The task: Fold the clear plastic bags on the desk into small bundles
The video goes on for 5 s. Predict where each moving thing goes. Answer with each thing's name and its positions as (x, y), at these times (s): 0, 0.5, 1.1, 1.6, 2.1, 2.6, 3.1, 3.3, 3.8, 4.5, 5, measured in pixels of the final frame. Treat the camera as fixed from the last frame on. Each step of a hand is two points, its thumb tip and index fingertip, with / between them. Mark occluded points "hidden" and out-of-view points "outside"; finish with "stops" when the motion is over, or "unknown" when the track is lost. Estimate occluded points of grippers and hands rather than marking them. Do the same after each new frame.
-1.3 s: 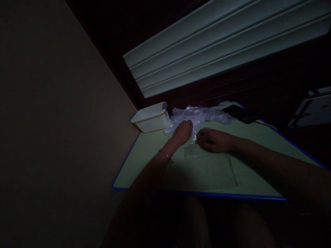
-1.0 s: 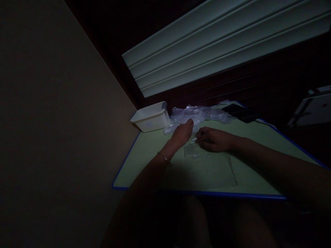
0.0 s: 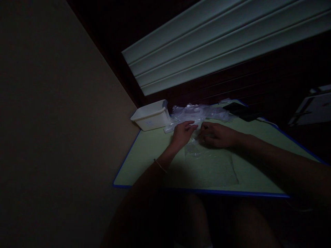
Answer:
left hand: (197, 126)/(196, 122) (198, 131)/(201, 130) (194, 134)/(196, 131) (194, 144)/(198, 141) (191, 145)/(198, 141) (191, 145)/(199, 143) (195, 148)/(202, 146) (195, 148)/(202, 146) (199, 152)/(207, 149) (200, 153)/(208, 148) (197, 146)/(199, 148)
right hand: (205, 140)/(199, 141) (200, 140)/(198, 131) (204, 142)/(198, 136) (207, 143)/(202, 142) (208, 143)/(198, 143) (208, 136)/(200, 132) (206, 131)/(207, 132) (206, 131)/(206, 132) (206, 129)/(207, 130) (200, 135)/(198, 128) (201, 129)/(198, 130)

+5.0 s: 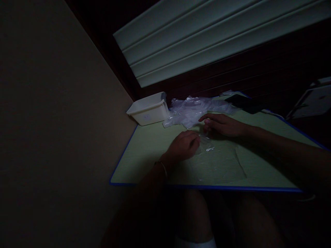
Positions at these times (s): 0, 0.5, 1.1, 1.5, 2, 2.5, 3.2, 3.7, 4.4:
left hand: (199, 140)/(201, 142) (202, 145)/(207, 140) (205, 148)/(210, 142) (205, 148)/(210, 143) (205, 148)/(210, 143) (200, 139)/(204, 137) (203, 146)/(209, 142) (203, 145)/(210, 142) (184, 138)/(186, 139)
right hand: (204, 122)/(199, 123) (205, 117)/(208, 124) (230, 132)/(232, 130) (224, 131)/(232, 131) (213, 133)/(216, 131) (206, 124)/(210, 130) (205, 120)/(208, 123) (203, 127)/(206, 128) (201, 128)/(205, 128)

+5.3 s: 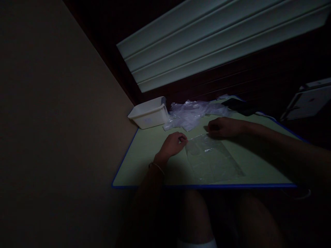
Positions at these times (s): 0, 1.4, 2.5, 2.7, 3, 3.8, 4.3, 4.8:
clear plastic bag: (211, 158) (207, 150) (203, 146) (202, 144) (201, 144) (199, 143) (199, 144) (200, 145)
left hand: (187, 141)/(187, 140) (189, 139)/(187, 138) (188, 138)/(185, 137) (188, 140)/(186, 140) (187, 136)/(187, 137) (185, 134)/(185, 134) (185, 138)/(185, 133) (187, 152)/(191, 139)
right hand: (210, 135)/(213, 134) (206, 127)/(208, 127) (204, 134)/(209, 137) (205, 132)/(210, 135) (203, 131)/(204, 133) (203, 129)/(199, 127) (205, 130)/(200, 131) (210, 134)/(204, 137)

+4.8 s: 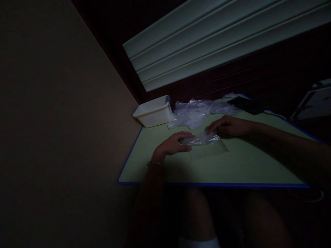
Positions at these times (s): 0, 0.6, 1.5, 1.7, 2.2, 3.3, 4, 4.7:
left hand: (192, 150)/(196, 137) (195, 147)/(196, 138) (206, 158)/(192, 141) (206, 160)/(192, 142) (210, 160)/(191, 141) (210, 161)/(192, 141) (199, 159)/(194, 138) (209, 168)/(200, 144)
right hand: (215, 133)/(209, 135) (211, 139)/(201, 132) (206, 156)/(200, 134) (201, 159)/(190, 133) (202, 153)/(199, 134) (210, 124)/(205, 119) (205, 137)/(197, 127) (207, 132)/(206, 132)

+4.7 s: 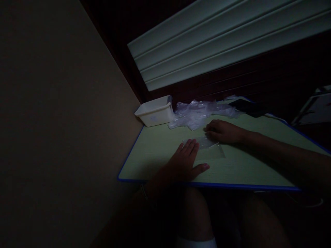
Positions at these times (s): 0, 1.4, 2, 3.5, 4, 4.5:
clear plastic bag: (204, 147) (203, 141) (200, 127) (204, 132) (205, 132) (208, 134)
left hand: (208, 169)/(200, 145) (201, 137)/(197, 137) (196, 122)/(195, 123) (197, 126)/(196, 125) (193, 126)/(194, 126) (203, 130)/(200, 121)
right hand: (208, 133)/(206, 133) (207, 126)/(208, 126) (206, 123)/(206, 123) (206, 124)/(206, 124) (211, 127)/(208, 125) (207, 127)/(207, 129)

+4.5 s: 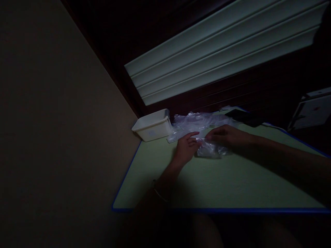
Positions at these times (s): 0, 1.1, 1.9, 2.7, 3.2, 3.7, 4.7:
clear plastic bag: (209, 147) (204, 135) stops
left hand: (204, 144)/(200, 134) (197, 136)/(190, 134) (199, 141)/(197, 139) (193, 138)/(197, 138) (194, 138)/(193, 136) (198, 136)/(196, 133) (194, 138)/(196, 138)
right hand: (207, 140)/(208, 142) (211, 129)/(210, 129) (211, 129)/(210, 130) stops

